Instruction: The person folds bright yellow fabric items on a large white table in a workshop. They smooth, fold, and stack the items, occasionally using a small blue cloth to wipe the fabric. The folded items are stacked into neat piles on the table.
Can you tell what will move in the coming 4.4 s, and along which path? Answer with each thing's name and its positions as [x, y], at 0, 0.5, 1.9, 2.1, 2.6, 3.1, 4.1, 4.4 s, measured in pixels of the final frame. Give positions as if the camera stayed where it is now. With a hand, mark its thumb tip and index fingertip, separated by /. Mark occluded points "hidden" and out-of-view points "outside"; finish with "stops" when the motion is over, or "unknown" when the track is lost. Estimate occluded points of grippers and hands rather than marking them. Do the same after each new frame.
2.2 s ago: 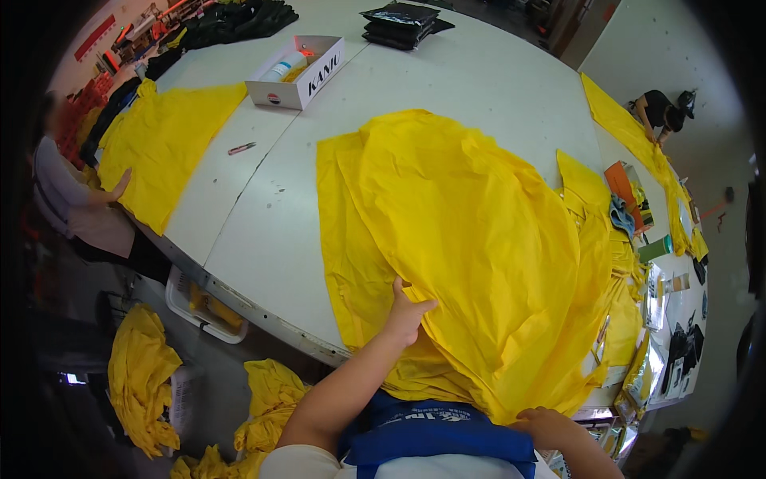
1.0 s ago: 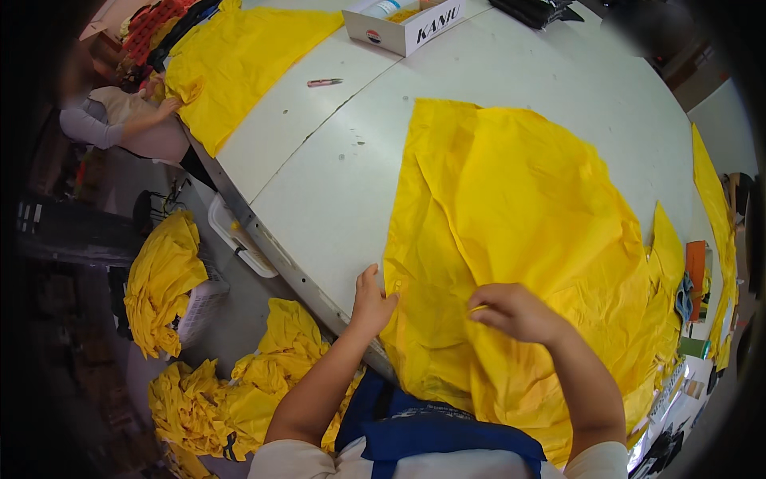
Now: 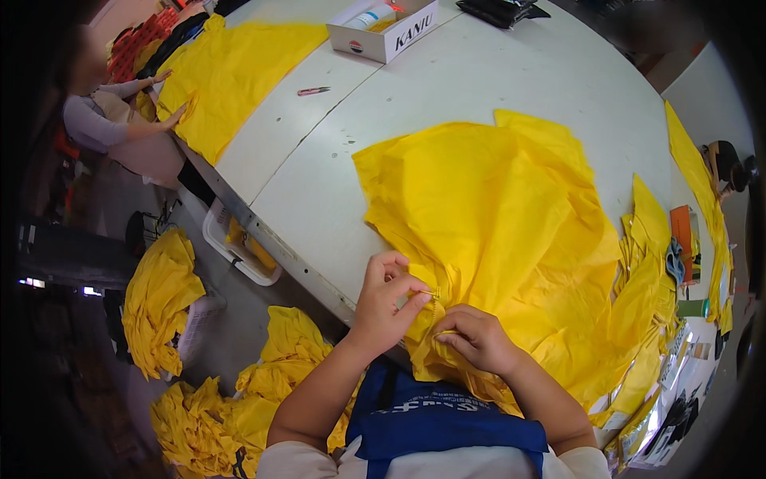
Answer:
yellow raincoat: [497, 251] [516, 253] [568, 319] [602, 298] [597, 300] [636, 257] [496, 308] [494, 305]
left hand: [424, 296]/[423, 290] [461, 311]/[468, 307] [317, 152]/[326, 121] [472, 159]/[466, 95] [575, 259]/[606, 175] unknown
right hand: [440, 340]/[441, 333] [482, 319]/[495, 305] [677, 353]/[671, 348] [713, 325]/[712, 327] [570, 275]/[542, 286] [599, 377]/[590, 381] [539, 408]/[541, 402] [536, 399]/[537, 397]

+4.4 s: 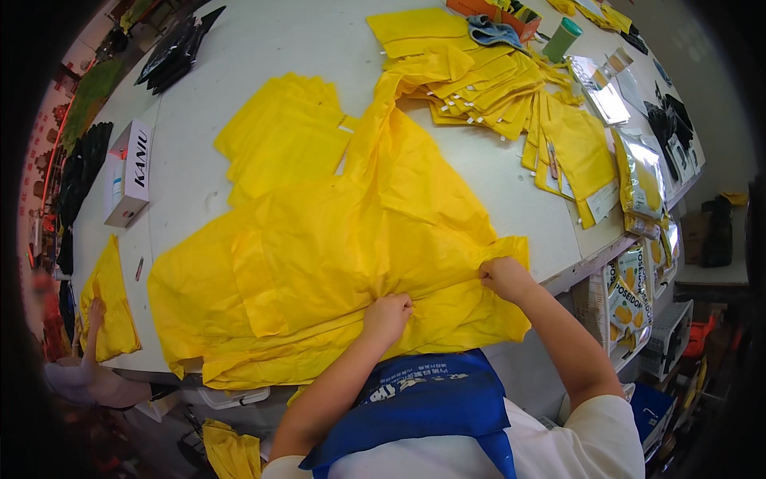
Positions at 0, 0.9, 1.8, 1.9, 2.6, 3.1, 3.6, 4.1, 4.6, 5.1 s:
yellow raincoat: [347, 263] [352, 265] [369, 259] [368, 257] [385, 257] [377, 260] [366, 262] [355, 265] [323, 278] [311, 272]
small metal thread snips: [552, 159] [552, 159] [556, 155] [550, 156] [531, 313] [519, 308] [559, 215] hidden hidden hidden
left hand: [413, 309]/[408, 308] [410, 310]/[402, 308] [466, 313]/[466, 298] [490, 319]/[491, 304] [503, 345]/[509, 338] [513, 347]/[516, 340] [536, 323]/[539, 313] [370, 355]/[366, 344] [337, 347]/[334, 343] [336, 327]/[331, 326]
right hand: [484, 281]/[486, 277] [487, 283]/[490, 281] [554, 168]/[560, 161] [551, 167]/[558, 160] [535, 322]/[531, 309] [529, 316]/[528, 305] [562, 227]/[563, 219] [422, 311]/[418, 300] [408, 306]/[406, 298] [409, 294]/[412, 284]

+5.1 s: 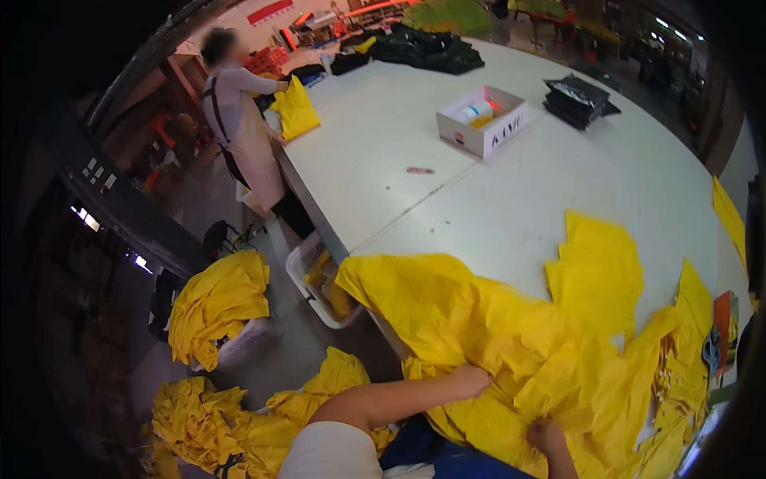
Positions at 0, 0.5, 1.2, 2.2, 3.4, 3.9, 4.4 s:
yellow raincoat: [515, 353] [502, 358] [492, 355] [479, 355] [507, 360] [508, 382] [533, 323]
left hand: [480, 395]/[477, 390] [429, 409]/[429, 403] [410, 375]/[416, 363] [432, 421]/[440, 405] [432, 409]/[437, 395] [389, 291]/[384, 276] [322, 247]/[320, 236]
right hand: [526, 433]/[534, 431] [490, 428]/[496, 414] [433, 432]/[420, 424] [444, 427]/[446, 411] [445, 421]/[447, 405] [642, 382]/[648, 381] unknown

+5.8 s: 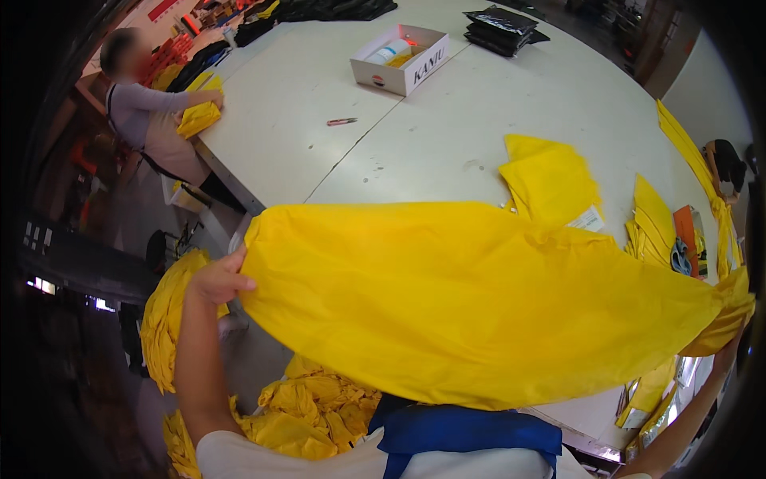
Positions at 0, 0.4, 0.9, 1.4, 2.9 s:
yellow raincoat: [467, 299] [521, 300] [588, 275] hidden [518, 273]
left hand: [255, 292]/[273, 252] [198, 269]/[208, 213] [261, 100]/[259, 101] unknown
right hand: [740, 318]/[734, 306] [718, 372]/[721, 354] [736, 231]/[732, 225] unknown

